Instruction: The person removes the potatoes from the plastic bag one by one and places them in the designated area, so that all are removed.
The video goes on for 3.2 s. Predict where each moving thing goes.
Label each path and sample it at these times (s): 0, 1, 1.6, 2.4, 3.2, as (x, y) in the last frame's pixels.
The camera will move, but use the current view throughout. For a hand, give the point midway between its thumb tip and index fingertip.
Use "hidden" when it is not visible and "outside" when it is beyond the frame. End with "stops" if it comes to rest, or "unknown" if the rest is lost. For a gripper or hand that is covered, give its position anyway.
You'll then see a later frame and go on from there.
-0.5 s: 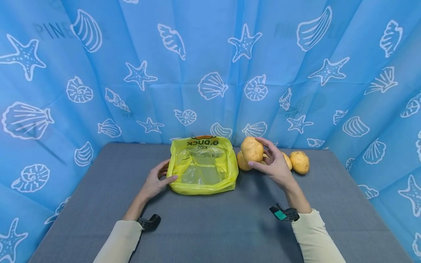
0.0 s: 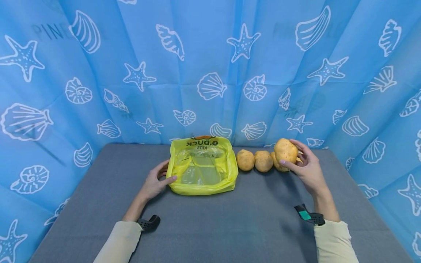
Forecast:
yellow-brown potato: (285, 152) (325, 158) (319, 163) stops
right hand: (289, 149) (332, 155) (328, 161) stops

